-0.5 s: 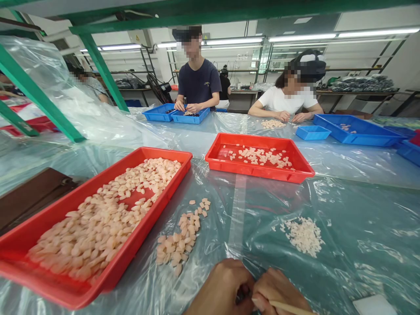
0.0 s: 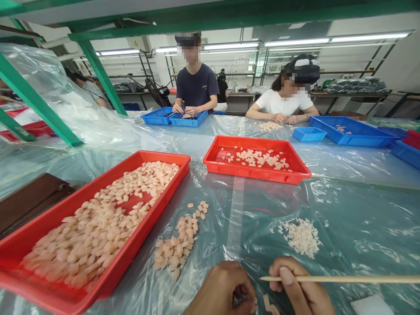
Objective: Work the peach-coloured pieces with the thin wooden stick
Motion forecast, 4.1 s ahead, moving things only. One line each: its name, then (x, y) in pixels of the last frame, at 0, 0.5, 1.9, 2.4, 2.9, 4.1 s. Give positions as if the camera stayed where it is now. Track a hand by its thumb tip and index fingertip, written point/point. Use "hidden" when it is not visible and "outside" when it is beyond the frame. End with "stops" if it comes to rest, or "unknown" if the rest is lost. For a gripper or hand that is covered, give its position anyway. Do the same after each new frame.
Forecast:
thin wooden stick: hidden (340, 262) hidden hidden (295, 286) (290, 293)
left hand: (248, 308)/(259, 310) (247, 298)/(255, 298) (275, 309)/(267, 291) (196, 234)/(205, 225) (238, 253)/(238, 250) (266, 285)/(269, 277)

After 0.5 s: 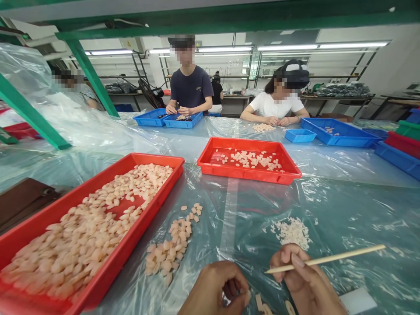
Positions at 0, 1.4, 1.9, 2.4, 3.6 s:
thin wooden stick: (326, 259) hidden hidden (286, 285) (280, 293)
left hand: (240, 300)/(248, 300) (265, 309)/(259, 292) (189, 237)/(198, 228) (231, 255)/(231, 252) (257, 286)/(261, 278)

